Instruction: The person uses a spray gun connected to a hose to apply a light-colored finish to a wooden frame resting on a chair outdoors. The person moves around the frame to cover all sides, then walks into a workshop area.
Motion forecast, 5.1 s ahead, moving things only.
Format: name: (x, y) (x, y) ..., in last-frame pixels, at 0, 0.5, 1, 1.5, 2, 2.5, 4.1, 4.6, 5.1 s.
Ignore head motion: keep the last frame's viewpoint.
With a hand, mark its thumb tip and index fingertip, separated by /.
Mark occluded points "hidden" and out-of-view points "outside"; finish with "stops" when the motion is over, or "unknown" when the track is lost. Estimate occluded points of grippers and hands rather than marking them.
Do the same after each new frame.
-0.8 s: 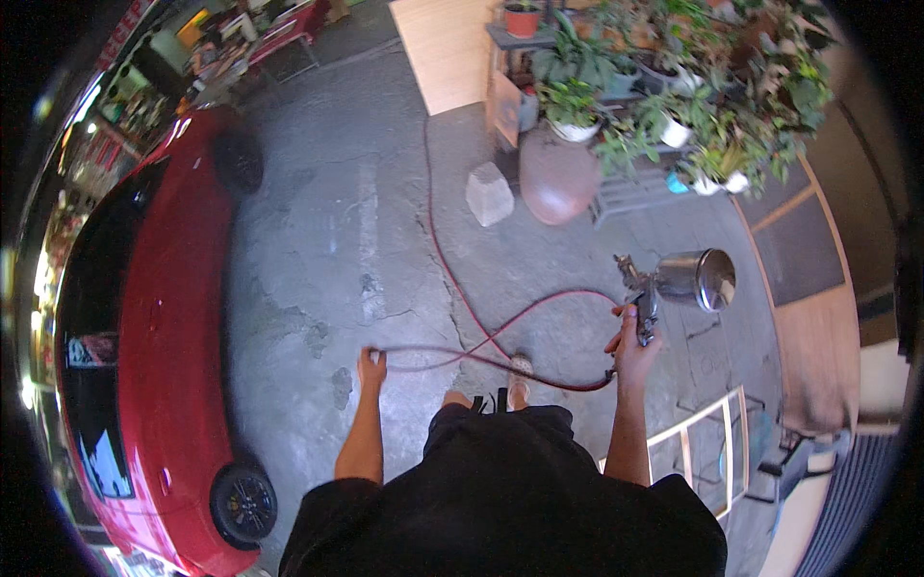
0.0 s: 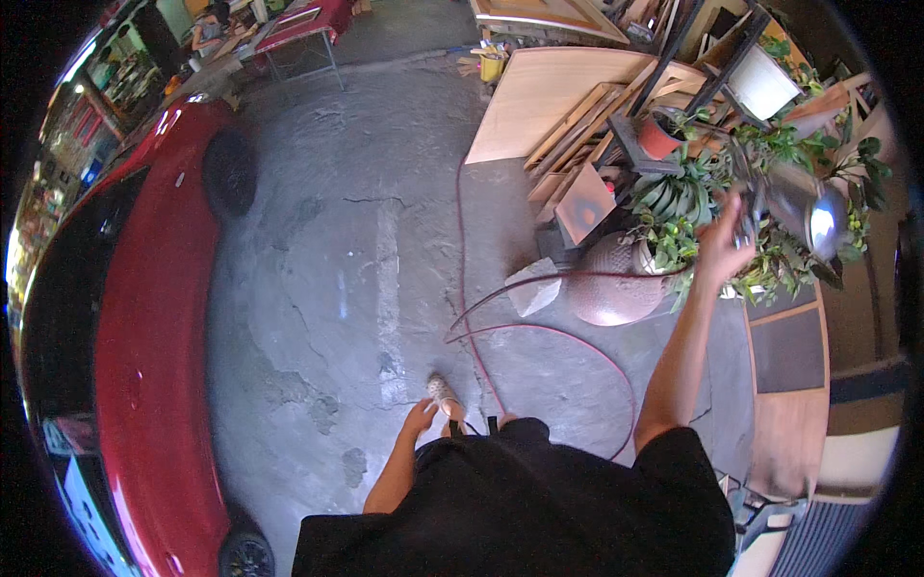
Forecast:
metal spray gun with paint cup: (777, 205) (644, 53) (624, 41) (622, 61) (628, 77) (660, 70) hidden hidden hidden
red air hose: (505, 288) (460, 173) (481, 109) (469, 96) (462, 99) (473, 122) hidden hidden hidden
left hand: (443, 405)/(437, 399) (337, 402)/(341, 404) (350, 245)/(352, 254) (377, 182)/(377, 188) (340, 225)/(338, 233) (363, 131)/(363, 136) (378, 68)/(378, 75) outside outside
right hand: (737, 199)/(726, 196) (609, 62)/(615, 76) (601, 51)/(605, 64) (584, 70)/(612, 68) (596, 84)/(605, 89) (637, 81)/(647, 87) outside unknown

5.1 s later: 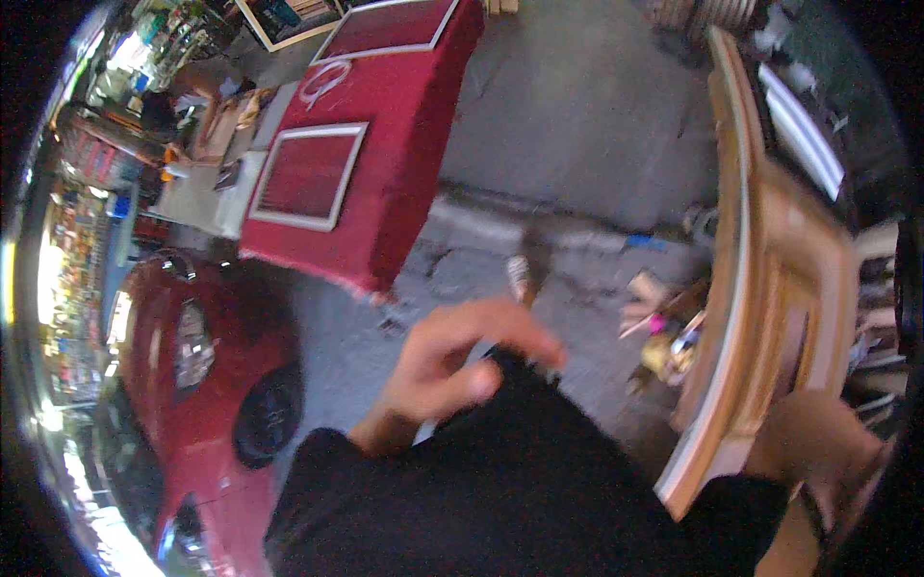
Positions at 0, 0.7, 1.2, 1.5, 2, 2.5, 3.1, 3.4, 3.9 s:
left hand: (484, 391)/(542, 354) outside outside outside outside outside outside outside (246, 22)/(252, 23)
right hand: (824, 398)/(869, 289) outside outside outside outside outside outside outside outside

